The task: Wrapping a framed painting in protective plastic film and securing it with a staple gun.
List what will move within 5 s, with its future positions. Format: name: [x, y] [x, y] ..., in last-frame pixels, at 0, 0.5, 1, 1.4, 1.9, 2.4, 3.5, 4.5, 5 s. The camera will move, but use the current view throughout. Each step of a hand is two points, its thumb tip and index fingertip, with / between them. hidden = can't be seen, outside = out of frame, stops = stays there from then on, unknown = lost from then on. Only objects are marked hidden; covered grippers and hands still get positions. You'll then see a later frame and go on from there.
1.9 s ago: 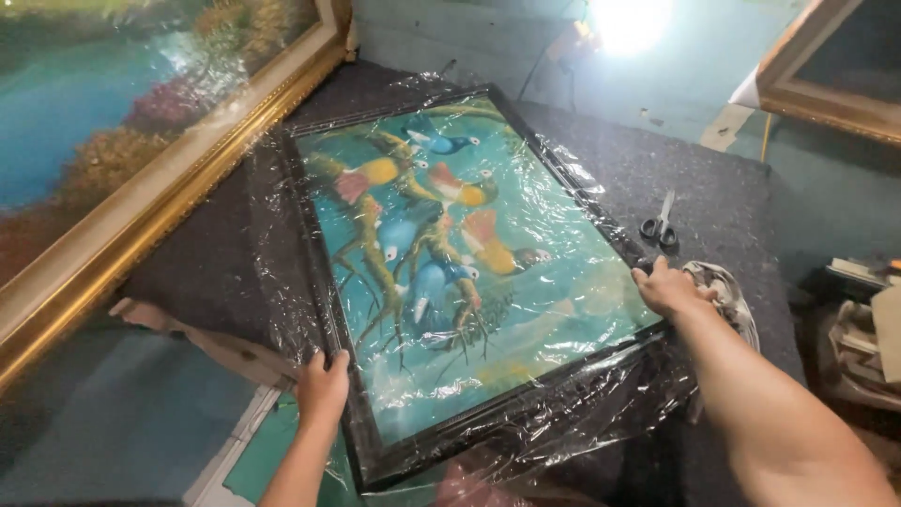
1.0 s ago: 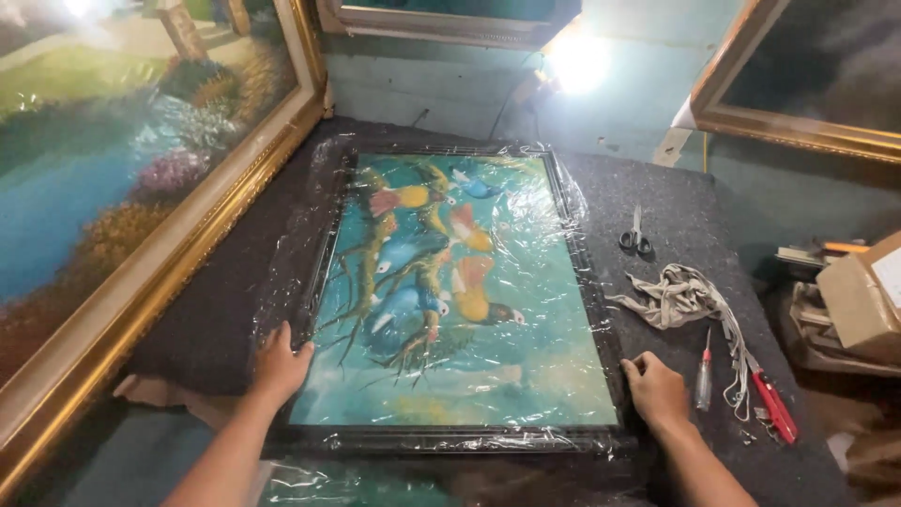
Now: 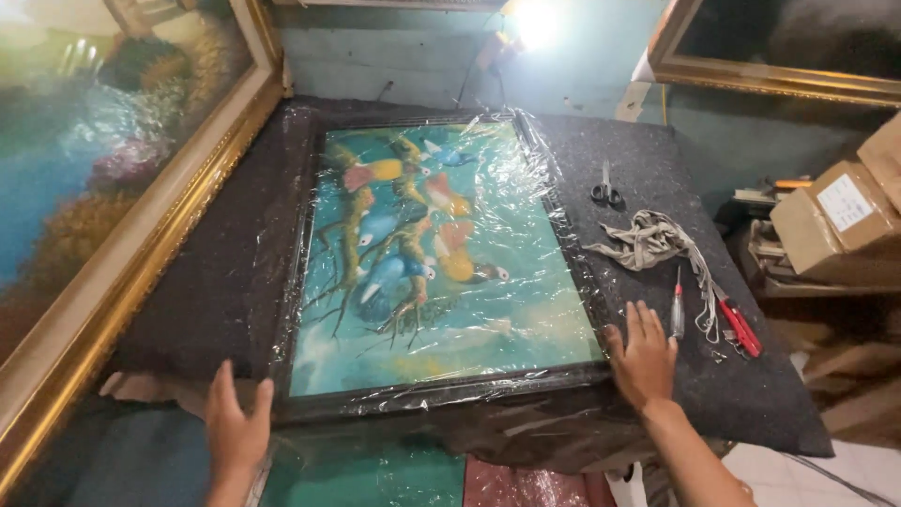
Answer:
left hand: [265, 381]/[227, 360] [250, 406]/[245, 411] [215, 414]/[252, 416] [260, 439]/[258, 434] [267, 413]/[237, 390] [443, 411]/[422, 368] [324, 254]/[289, 226] [313, 329]/[271, 308] [443, 416]/[428, 363]
right hand: [611, 326]/[629, 304] [670, 363]/[669, 343] [619, 376]/[625, 351] [594, 373]/[596, 348] [651, 379]/[685, 358] [514, 409]/[518, 365] [556, 243]/[573, 223] [590, 302]/[614, 284] [519, 392]/[531, 343]

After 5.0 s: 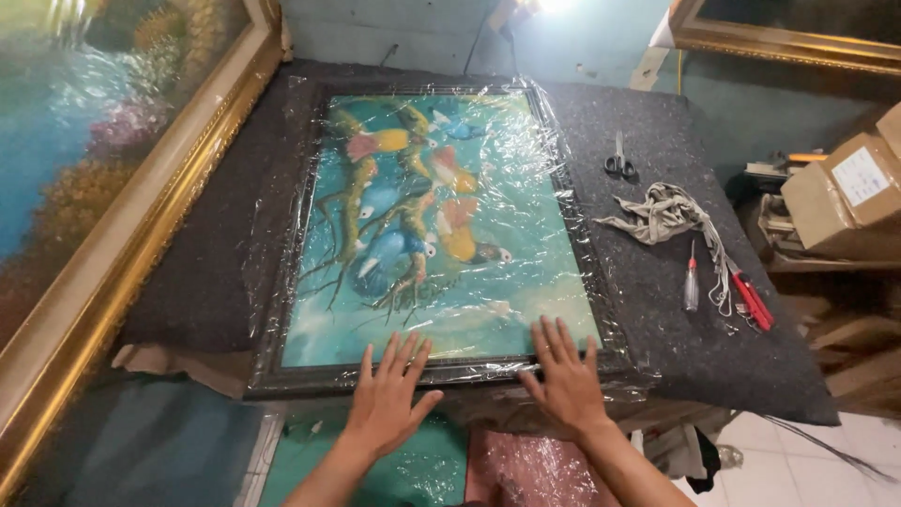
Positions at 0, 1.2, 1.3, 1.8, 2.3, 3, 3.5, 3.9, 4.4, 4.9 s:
black-framed bird painting: [436, 228] [436, 228] [436, 228] [436, 228] [436, 228] [434, 221] [426, 198] [456, 64] outside outside
clear plastic film sheet: [439, 246] [430, 248] [430, 249] [428, 246] [429, 248] [433, 245] [434, 214] [451, 80] outside outside
left hand: [442, 392]/[429, 339] [237, 373]/[241, 372] [247, 381]/[241, 386] [238, 377]/[241, 379] [396, 395]/[381, 351] [411, 373]/[419, 367] [387, 321]/[397, 306] [343, 48]/outside outside outside
right hand: [519, 370]/[534, 323] [579, 343]/[597, 310] [579, 344]/[595, 312] [582, 348]/[598, 316] [504, 389]/[510, 346] [503, 379]/[493, 368] [525, 323]/[499, 293] [594, 47]/[579, 15] outside outside

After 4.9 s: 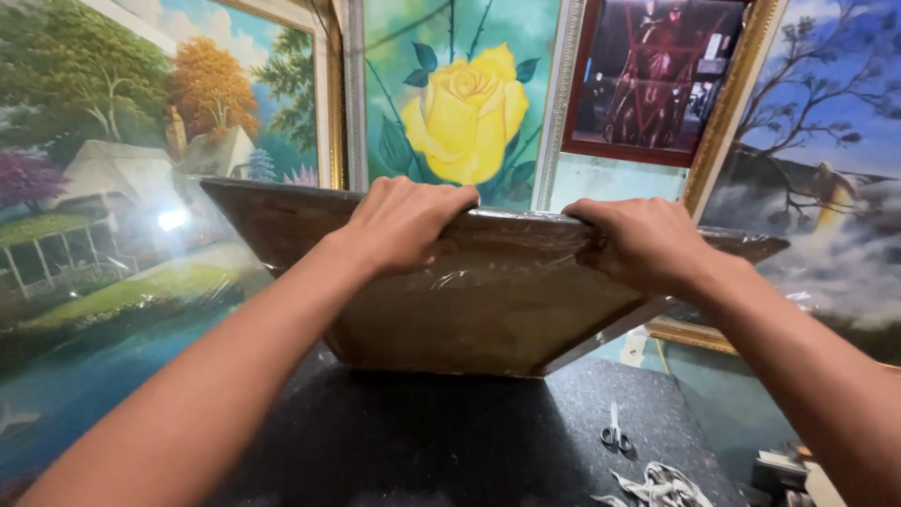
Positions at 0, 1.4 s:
black-framed bird painting: [472, 296] [461, 467]
clear plastic film sheet: [486, 261] [461, 478]
left hand: [446, 246]/[463, 206] outside
right hand: [582, 256]/[580, 222] outside

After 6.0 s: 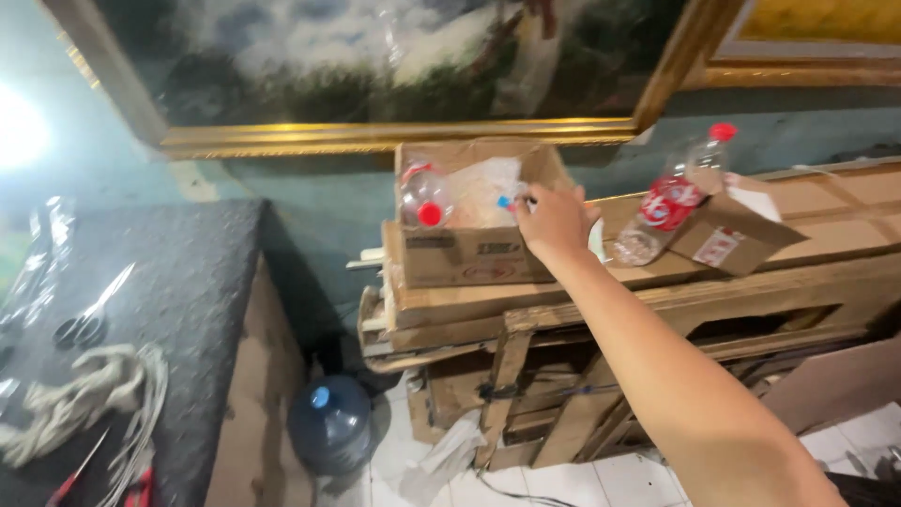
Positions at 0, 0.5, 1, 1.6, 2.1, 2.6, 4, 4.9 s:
right hand: [519, 200]/[524, 203] [150, 414]/[149, 408] outside outside outside outside outside outside

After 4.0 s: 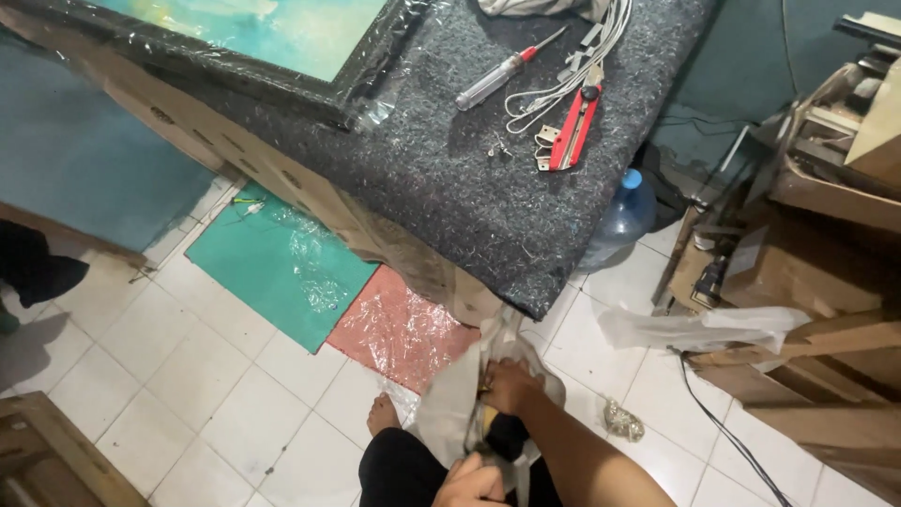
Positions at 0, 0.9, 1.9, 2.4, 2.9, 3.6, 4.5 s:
silver staple gun with yellow handle: [487, 408] [547, 330] [494, 372] [491, 390] [547, 366] [553, 298] [598, 221]
grey cloth tool bag: [479, 406] [533, 362] [490, 356] [504, 356] [488, 359] [511, 370] [508, 357]
left hand: [511, 484]/outside [609, 474]/[611, 488] [499, 373]/[506, 404] [481, 381]/[482, 415] [493, 339]/[528, 394] [585, 447]/[574, 458] [582, 439]/[556, 453]
right hand: [479, 399]/[486, 382] [556, 324]/[558, 299] [540, 345]/[534, 360] [520, 334]/[519, 342] [577, 400]/[579, 359] [623, 298]/[590, 281] [680, 233]/[637, 234]

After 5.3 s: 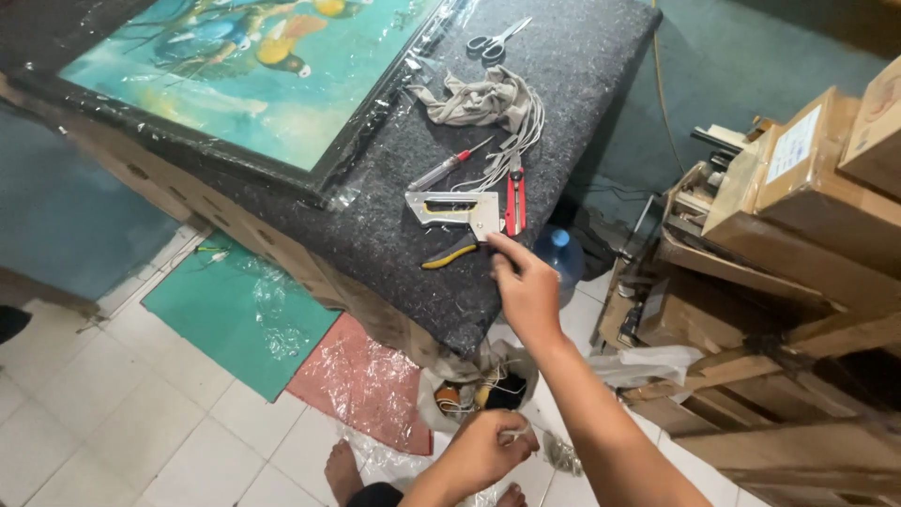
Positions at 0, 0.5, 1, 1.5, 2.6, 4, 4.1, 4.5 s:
silver staple gun with yellow handle: [458, 218] [457, 219] [457, 219] [457, 219] [457, 219] [460, 215] [462, 217] [480, 188]
grey cloth tool bag: [476, 392] [443, 370] [462, 367] [427, 373] [474, 362] [409, 361] stops
left hand: [526, 438]/[535, 450] [490, 359]/[483, 376] [469, 345]/[475, 341] [489, 338]/[489, 337] [454, 323]/[445, 327] [298, 218]/[328, 227] [305, 219]/[333, 229] [357, 146]/[374, 159]
right hand: [497, 258]/[487, 238] [504, 346]/[498, 351] [480, 301]/[476, 301] [484, 290]/[479, 283] [488, 307]/[487, 309] [430, 244]/[471, 258] [439, 238]/[484, 260] [478, 212]/[507, 208]

